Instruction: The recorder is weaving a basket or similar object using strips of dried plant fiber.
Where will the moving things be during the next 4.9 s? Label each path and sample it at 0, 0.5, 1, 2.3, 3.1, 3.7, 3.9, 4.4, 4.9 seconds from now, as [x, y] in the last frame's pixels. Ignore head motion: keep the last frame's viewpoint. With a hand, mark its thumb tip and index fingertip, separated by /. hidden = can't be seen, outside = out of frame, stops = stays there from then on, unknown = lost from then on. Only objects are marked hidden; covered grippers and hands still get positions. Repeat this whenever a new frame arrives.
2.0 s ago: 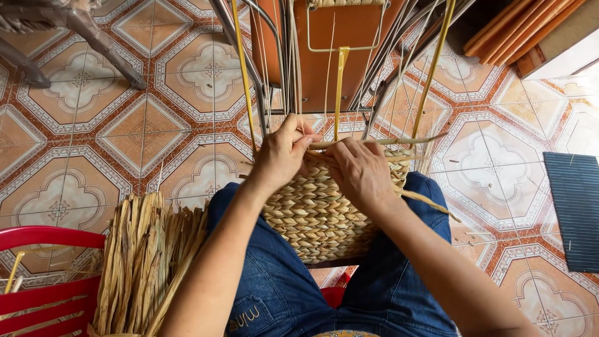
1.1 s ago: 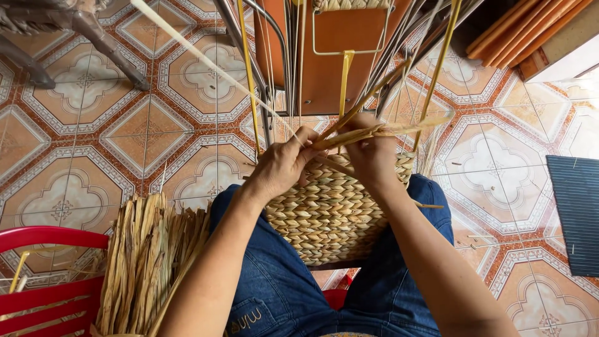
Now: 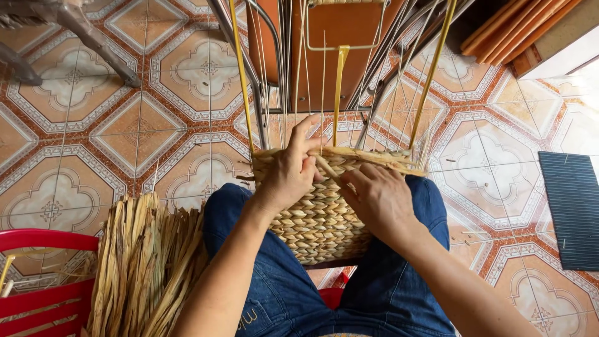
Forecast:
left hand: [314, 151]/[315, 118] [320, 140]/[315, 143] [322, 141]/[329, 131] [340, 147]/[336, 142] [342, 145]/[346, 141] [346, 134]/[344, 132] [350, 142]/[350, 140] [349, 145]/[346, 141] [356, 143]/[352, 144]
right hand: [343, 183]/[350, 179] [331, 139]/[318, 129] [344, 121]/[346, 100] [362, 158]/[356, 140] [382, 149]/[384, 130] [361, 175]/[377, 151] [372, 166]/[373, 156] [370, 142]/[370, 127] [378, 152]/[372, 144]

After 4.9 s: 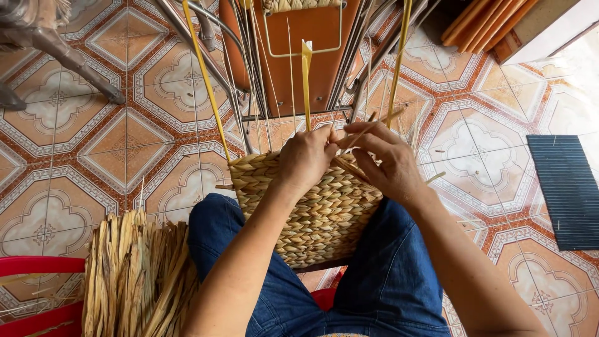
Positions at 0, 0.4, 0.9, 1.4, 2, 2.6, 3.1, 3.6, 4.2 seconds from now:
left hand: [335, 142]/[332, 144] [339, 139]/[338, 137] [338, 133]/[334, 131] [341, 145]/[337, 141] [342, 144]/[347, 145] [335, 143]/[335, 131] [370, 151]/[368, 151] [355, 146]/[353, 143] [363, 148]/[367, 145]
right hand: [355, 151]/[347, 143] [363, 147]/[369, 143] [361, 172]/[364, 164] [355, 139]/[355, 135] [387, 142]/[383, 131] [391, 153]/[396, 146] [382, 149]/[380, 140] [369, 142]/[371, 123] [376, 154]/[386, 146]

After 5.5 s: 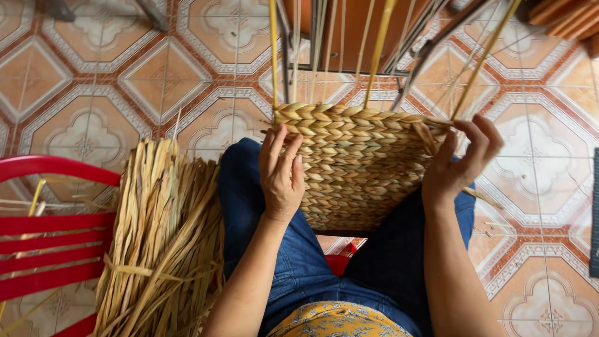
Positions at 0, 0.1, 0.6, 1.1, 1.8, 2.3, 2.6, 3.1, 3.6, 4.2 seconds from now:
dried fiber strip: hidden hidden hidden [260, 115] outside [455, 167] [505, 154] [517, 166] [510, 80] [456, 183]
left hand: [297, 154]/[294, 135] [268, 154]/[266, 140] [170, 160]/[159, 154] [260, 118]/[264, 114] [418, 136]/[417, 123] [420, 132]/[420, 130] [416, 133]/[427, 113] [430, 123]/[436, 120] [430, 120]/[426, 113] [434, 120]/[441, 115]
right hand: [452, 130]/[455, 126] [425, 134]/[425, 133] [418, 143]/[416, 134] [419, 150]/[424, 140] [595, 175]/[589, 166] [438, 129]/[442, 123] [425, 125]/[429, 118] [440, 152]/[446, 151] [436, 114]/[437, 108] [463, 131]/[467, 112]

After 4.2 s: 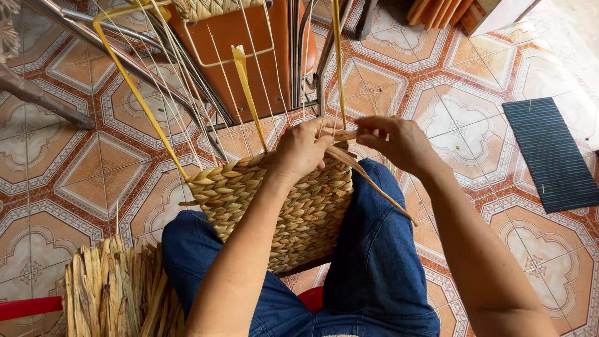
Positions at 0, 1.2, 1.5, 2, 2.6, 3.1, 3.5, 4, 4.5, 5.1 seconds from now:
dried fiber strip: [373, 183] [374, 123] [321, 44] [373, 110] [422, 146] [410, 138] [393, 93] [380, 217] [418, 200] [356, 77]
left hand: [332, 136]/[337, 129] [347, 137]/[337, 139] [339, 134]/[333, 137] [339, 130]/[341, 134] [358, 136]/[352, 129] [345, 134]/[341, 129] [332, 135]/[337, 128] [331, 113]/[328, 116] [327, 177]/[332, 176] [334, 135]/[329, 122]
right hand: [360, 136]/[358, 119] [369, 137]/[365, 133] [340, 120]/[345, 113] [366, 108]/[355, 108] [366, 154]/[360, 149] [363, 142]/[360, 134] [344, 138]/[349, 132] [347, 145]/[343, 124] [353, 144]/[350, 124] [345, 129]/[345, 123]

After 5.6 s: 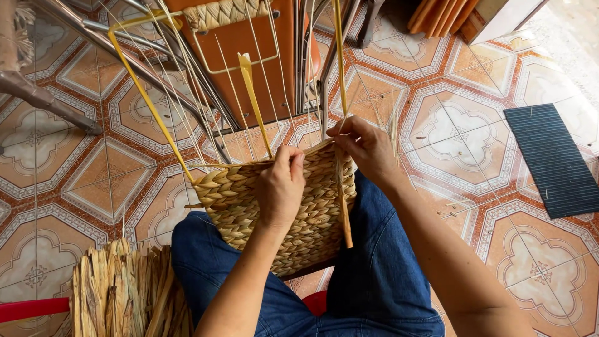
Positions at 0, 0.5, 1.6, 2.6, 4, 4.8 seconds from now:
dried fiber strip: [262, 163] [261, 165] [304, 179] hidden hidden hidden
left hand: [301, 154]/[298, 155] [312, 168]/[313, 167] [288, 154]/[286, 156] [312, 150]/[309, 125] [165, 292]/[150, 289] [145, 240]/[141, 230]
right hand: [337, 137]/[335, 134] [336, 139]/[332, 126] [322, 141]/[320, 136] [321, 138]/[321, 132] [316, 144]/[311, 133] [317, 142]/[315, 127]

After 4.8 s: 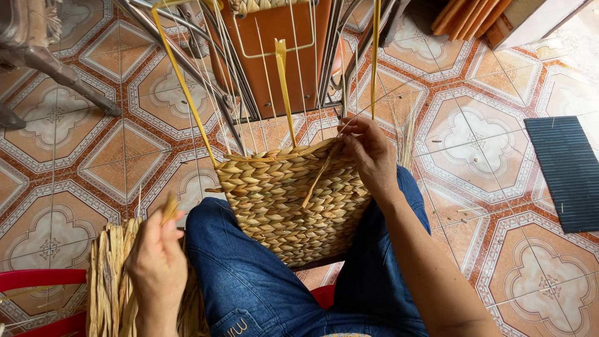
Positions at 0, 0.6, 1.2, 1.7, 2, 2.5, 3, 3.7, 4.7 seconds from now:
dried fiber strip: [168, 211] [227, 220] [222, 214] [231, 210] [228, 203] [234, 218] [282, 188] hidden [290, 208]
left hand: [170, 221]/[167, 211] [339, 158]/[335, 138] [330, 157]/[329, 144] [335, 144]/[329, 141] [337, 151]/[333, 140] [344, 169]/[335, 137] [312, 128]/[306, 124] [331, 138]/[327, 138] [305, 142]/[302, 143]
right hand: [345, 139]/[344, 123] [357, 137]/[358, 128] [351, 150]/[349, 142] [355, 150]/[355, 148] [351, 158]/[354, 154] [346, 121]/[349, 121] [326, 144]/[325, 129] [332, 134]/[332, 129] [350, 124]/[353, 108]

